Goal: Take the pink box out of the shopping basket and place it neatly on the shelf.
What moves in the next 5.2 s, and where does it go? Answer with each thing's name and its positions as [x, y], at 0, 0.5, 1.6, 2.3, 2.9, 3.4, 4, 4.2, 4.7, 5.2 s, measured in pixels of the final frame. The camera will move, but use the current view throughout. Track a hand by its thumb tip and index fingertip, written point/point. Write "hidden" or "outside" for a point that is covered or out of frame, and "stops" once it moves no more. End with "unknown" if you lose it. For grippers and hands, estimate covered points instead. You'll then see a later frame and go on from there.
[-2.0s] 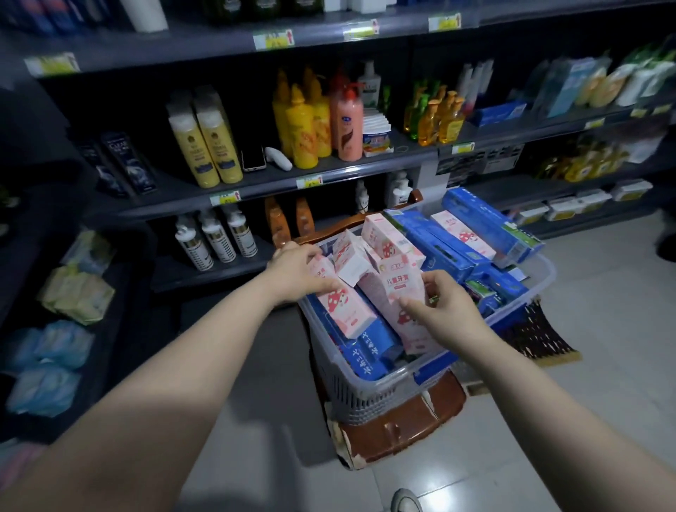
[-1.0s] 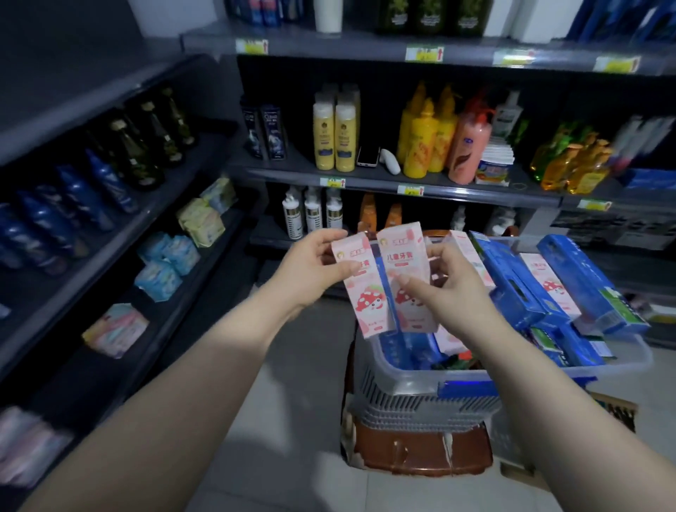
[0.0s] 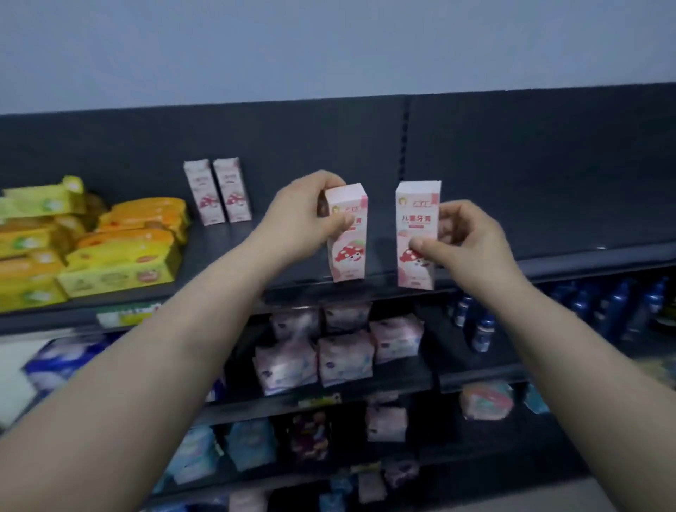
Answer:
pink toothpaste box: [346, 233] [215, 216] [189, 181] hidden hidden hidden hidden hidden hidden hidden
pink toothpaste box: [417, 234] [282, 197] [230, 201] stops
left hand: [349, 219]/[347, 197] [214, 191]/[202, 175] [225, 186]/[220, 150] [445, 316]/[452, 256] unknown
right hand: [412, 245]/[426, 223] [280, 202]/[288, 185] [252, 198]/[265, 166] [505, 349]/[541, 292] unknown

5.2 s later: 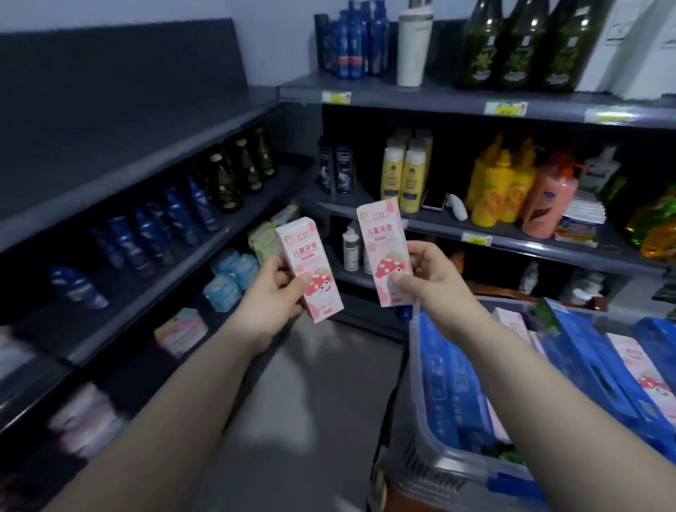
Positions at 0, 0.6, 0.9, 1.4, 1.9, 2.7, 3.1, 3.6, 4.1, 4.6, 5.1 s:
pink toothpaste box: [311, 269] outside outside outside outside hidden hidden hidden hidden hidden hidden
pink toothpaste box: [386, 253] outside outside outside outside outside stops
pink toothpaste box: [496, 390] [496, 390] [496, 390] [496, 390] [496, 390] [496, 390] [496, 390] [496, 390] [496, 390] [489, 365] [507, 330]
left hand: [306, 273]/[301, 261] outside outside outside outside outside outside [246, 338]/[243, 280] [403, 336]/[416, 292] [443, 334]/[462, 300] [490, 348]/[501, 331]
right hand: [391, 277]/[394, 250] outside outside outside outside outside outside [305, 352]/[325, 303] [478, 388]/[515, 361] [465, 365]/[513, 375] [527, 317]/[506, 318]

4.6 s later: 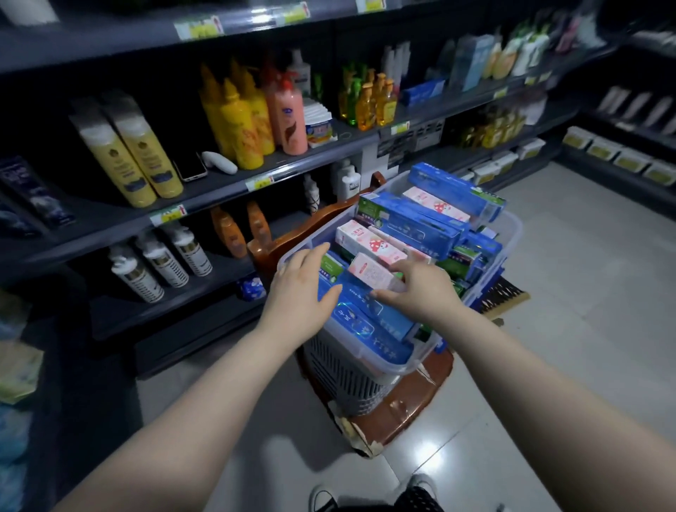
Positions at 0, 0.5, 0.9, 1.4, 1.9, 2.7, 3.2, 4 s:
pink toothpaste box: [375, 274] [369, 243] [284, 251] [273, 281] [71, 398] hidden hidden hidden
pink toothpaste box: [370, 244] [364, 241] [359, 238] [356, 253] [217, 278] hidden hidden hidden
left hand: [338, 283]/[326, 242] [378, 262]/[373, 243] [309, 266]/[292, 255] [307, 295]/[285, 286] [118, 436]/[68, 435] unknown
right hand: [366, 291]/[392, 267] [384, 217]/[369, 229] [374, 255]/[370, 236] [359, 264]/[361, 235] [210, 311]/[194, 244] unknown

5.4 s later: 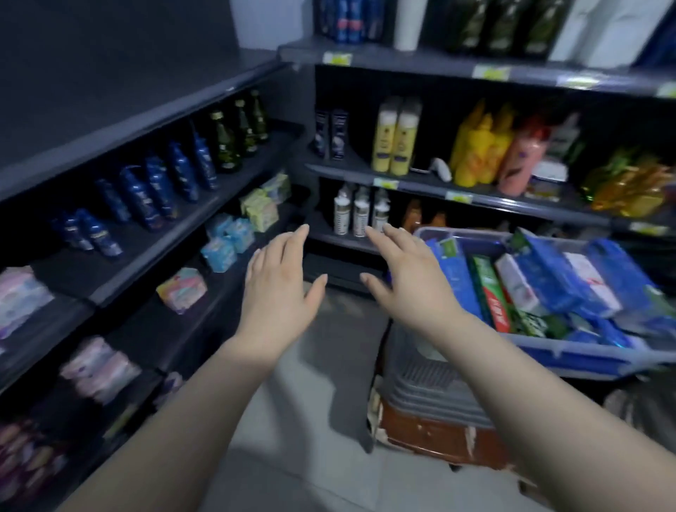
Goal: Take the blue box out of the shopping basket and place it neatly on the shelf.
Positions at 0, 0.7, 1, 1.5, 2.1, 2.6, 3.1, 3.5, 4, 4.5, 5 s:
long blue toothpaste box: [545, 271] [545, 271] [545, 271] [547, 262] [530, 235] [509, 246] [518, 254] [509, 227] [290, 214] outside outside
long blue toothpaste box: [570, 278] [570, 278] [570, 278] [570, 278] [570, 278] [570, 278] [570, 270] [545, 209] [348, 175] [149, 166] [33, 94]
left hand: [321, 274]/[302, 224] [509, 281]/[505, 239] [513, 270]/[512, 234] [530, 268]/[520, 238] [529, 235]/[509, 233] [507, 232]/[489, 220] [504, 245]/[502, 234] [494, 202]/[510, 213] [268, 205]/[304, 205] [10, 220]/[49, 228] outside
right hand: [364, 279]/[370, 231] [564, 299]/[591, 274] [552, 289]/[576, 281] [551, 288]/[575, 286] [572, 266]/[567, 236] [555, 273]/[560, 248] [563, 285]/[583, 268] [554, 237]/[568, 193] [365, 204]/[368, 154] [159, 183]/[168, 147] [48, 106]/[54, 79]

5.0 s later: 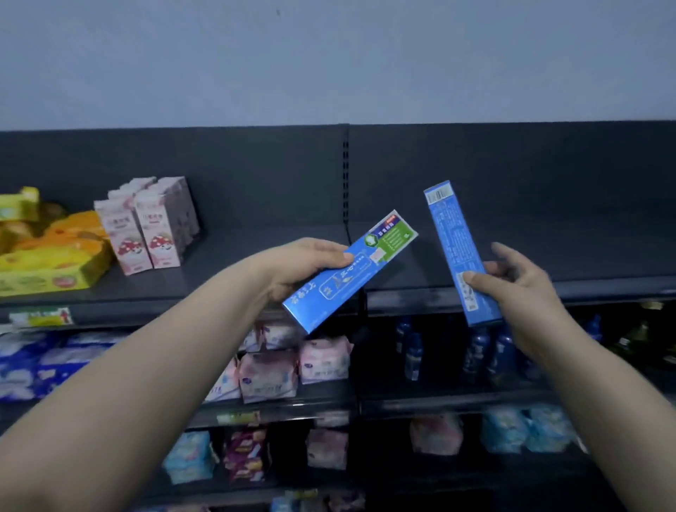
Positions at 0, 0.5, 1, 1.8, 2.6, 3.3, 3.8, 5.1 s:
long blue toothpaste box: [350, 271] [381, 231] [390, 192] [390, 192] [390, 192] [390, 192] [349, 184] hidden
long blue toothpaste box: [462, 253] [452, 220] [420, 199] [387, 195] [384, 196] [372, 232] [350, 221] hidden
left hand: [348, 261]/[360, 263] [373, 236]/[376, 227] [369, 174]/[373, 182] [345, 177]/[355, 201] [395, 179]/[391, 183] [345, 242]/[327, 206] [324, 226]/[308, 195] outside
right hand: [466, 273]/[491, 243] [455, 234]/[470, 210] [437, 227]/[446, 179] [413, 195]/[412, 192] [394, 177]/[394, 173] [405, 242]/[401, 221] [373, 227]/[386, 199] unknown

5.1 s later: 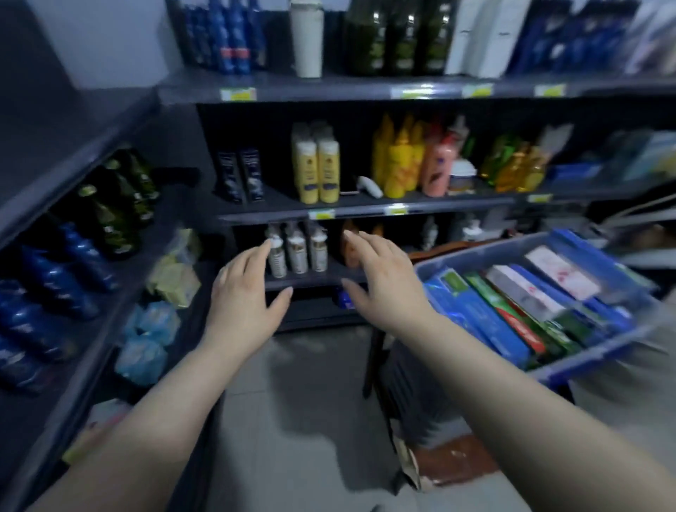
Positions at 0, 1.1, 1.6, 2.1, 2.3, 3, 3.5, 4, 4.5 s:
pink toothpaste box: [524, 291] [548, 287] [561, 256] [546, 253] [521, 241] hidden hidden hidden hidden
pink toothpaste box: [563, 272] [563, 272] [563, 272] [564, 260] [556, 229] outside hidden hidden hidden
left hand: [289, 286]/[267, 238] [523, 283]/[503, 248] [540, 271]/[506, 241] [522, 269]/[490, 243] [486, 261]/[471, 241] unknown
right hand: [346, 286]/[350, 238] [544, 305]/[546, 303] [569, 283]/[579, 258] [580, 280]/[587, 263] [559, 248]/[559, 235] outside unknown

